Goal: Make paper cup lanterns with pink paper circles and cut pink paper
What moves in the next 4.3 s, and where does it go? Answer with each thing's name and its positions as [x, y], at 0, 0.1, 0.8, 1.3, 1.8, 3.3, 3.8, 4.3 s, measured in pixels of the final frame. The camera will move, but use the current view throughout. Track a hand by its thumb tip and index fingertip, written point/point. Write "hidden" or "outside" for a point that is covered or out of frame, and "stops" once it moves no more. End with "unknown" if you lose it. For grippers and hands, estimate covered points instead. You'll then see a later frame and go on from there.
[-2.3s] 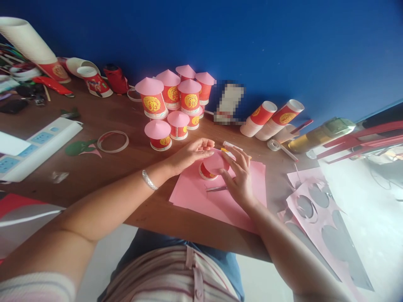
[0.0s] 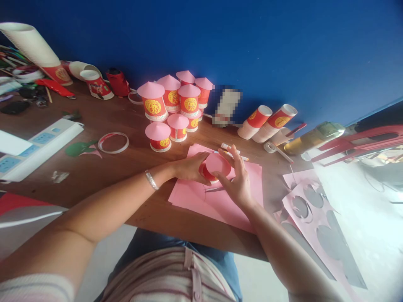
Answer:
left hand: [212, 187]/[221, 163] [212, 182]/[221, 159] [216, 163]/[220, 149] [216, 167]/[222, 151] [220, 154]/[220, 152] [223, 152]/[221, 153] [226, 150]/[223, 151] [223, 147]/[219, 150]

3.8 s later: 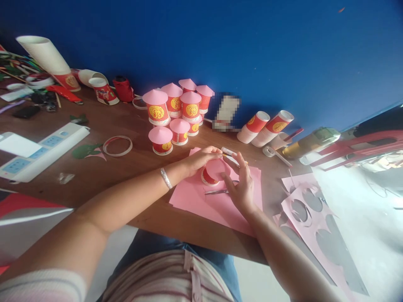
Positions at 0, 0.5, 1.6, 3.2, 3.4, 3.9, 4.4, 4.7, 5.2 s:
red paper cup lantern with pink roof: [215, 172] [215, 171] [200, 172] [125, 152] [128, 150] [137, 143] [146, 152] [146, 144] [160, 140]
red paper cup lantern with pink roof: [161, 140] [161, 140] [161, 140] [161, 140] [161, 140] [161, 141] [170, 149] [181, 135] [182, 113]
left hand: [225, 154]/[222, 155] [222, 150]/[219, 153] [204, 183]/[204, 162] [139, 162]/[121, 146] [139, 158]/[122, 144] [146, 152]/[139, 137] [151, 160]/[149, 142] [155, 154]/[148, 138] [165, 149]/[157, 135]
right hand: [222, 172]/[236, 151] [225, 172]/[236, 152] [232, 167]/[238, 154] [217, 171]/[218, 160] [191, 172]/[191, 155] [167, 161]/[167, 141] [165, 160]/[173, 147] [174, 145]/[186, 135] [175, 122]/[187, 116]

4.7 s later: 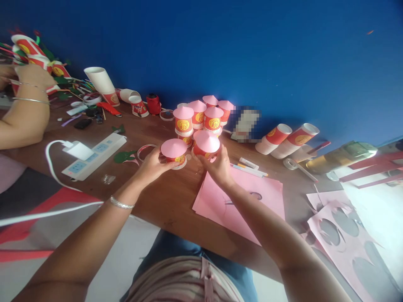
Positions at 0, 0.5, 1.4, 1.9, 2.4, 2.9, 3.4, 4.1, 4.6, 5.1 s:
red paper cup lantern with pink roof: [174, 153] [185, 149] [187, 149] [187, 149] [186, 148] [186, 148] [187, 149] [195, 151] stops
red paper cup lantern with pink roof: [206, 146] [207, 127] [222, 93] [206, 126] stops
left hand: [182, 162]/[175, 147] [189, 157]/[182, 145] [190, 157]/[183, 147] [189, 157]/[183, 148] [189, 157]/[182, 147] [190, 157]/[184, 149] [188, 161]/[178, 148] [197, 151]/[190, 136] [205, 138]/[199, 132] [205, 140]/[200, 130]
right hand: [197, 154]/[209, 145] [199, 134]/[211, 128] [212, 105]/[224, 102] [199, 133]/[209, 128] [203, 137]/[209, 127] [217, 168]/[215, 162] [245, 185]/[242, 180] [247, 191]/[241, 190] [222, 167]/[219, 157] [218, 173]/[214, 163]

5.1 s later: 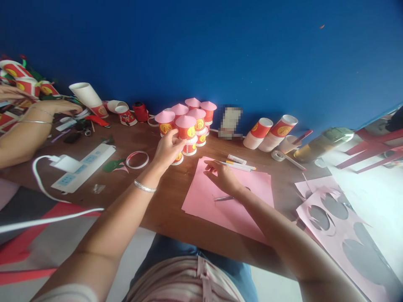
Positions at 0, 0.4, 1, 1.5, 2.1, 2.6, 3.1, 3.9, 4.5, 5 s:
paper cup rim ring: [137, 159] [137, 159] [137, 159] [137, 159] [138, 160] [197, 174] [219, 172] [230, 197] [229, 204] [229, 204]
black-handled scissors: [234, 197] [234, 197] [234, 197] [234, 197] [234, 197] [234, 197] [236, 196] [242, 180] [237, 189] [233, 190]
left hand: [188, 141]/[184, 132] [187, 146]/[182, 135] [222, 165]/[214, 170] [216, 180]/[215, 182] [143, 169]/[141, 164] [195, 183]/[195, 187] [214, 178]/[212, 180] [221, 192]/[221, 192] [206, 185]/[207, 184] [205, 179]/[204, 183]
right hand: [206, 172]/[202, 163] [230, 177]/[226, 173] [250, 174]/[245, 171] [249, 175]/[245, 173] [248, 176]/[245, 175] [240, 185]/[235, 179] [246, 199]/[237, 197] [243, 182]/[242, 182] [237, 194]/[242, 197] [233, 194]/[237, 198]

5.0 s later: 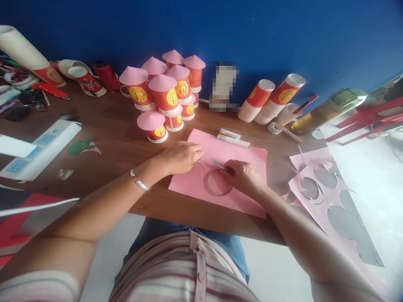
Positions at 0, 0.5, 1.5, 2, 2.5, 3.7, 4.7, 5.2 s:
black-handled scissors: [224, 167] [223, 167] [241, 154] [243, 159] stops
left hand: [193, 157]/[193, 161] [194, 159]/[194, 161] [219, 138]/[204, 146] [239, 163]/[222, 163] [219, 170]/[213, 169] [219, 172]/[224, 164] [212, 149]/[214, 149] [211, 149]/[213, 150]
right hand: [224, 171]/[228, 175] [223, 172]/[227, 176] [239, 154]/[239, 154] [220, 172]/[222, 166] [219, 171]/[223, 170] [240, 155]/[237, 151] [241, 143]/[238, 145] [237, 126]/[231, 111]

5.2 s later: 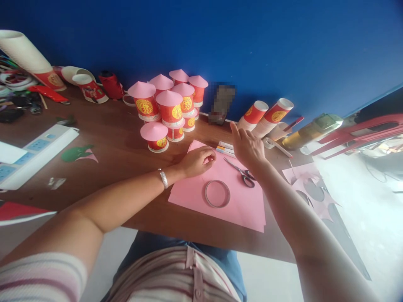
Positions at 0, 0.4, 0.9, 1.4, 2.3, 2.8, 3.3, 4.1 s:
white marker with yellow cap: [227, 150] [227, 150] [227, 150] [227, 150] [227, 150] [227, 150] [232, 151] [232, 159]
left hand: [211, 161]/[213, 162] [212, 160]/[213, 163] [212, 161]/[213, 164] [212, 161]/[213, 162] [212, 160]/[214, 152] [212, 159]/[217, 150] [209, 159]/[215, 154] [219, 162]/[221, 160]
right hand: [236, 140]/[230, 126] [230, 123]/[226, 106] [231, 127]/[225, 112] [237, 145]/[234, 145] [240, 158]/[238, 158] [239, 158]/[237, 157] [241, 153]/[237, 152] [238, 158]/[237, 159]

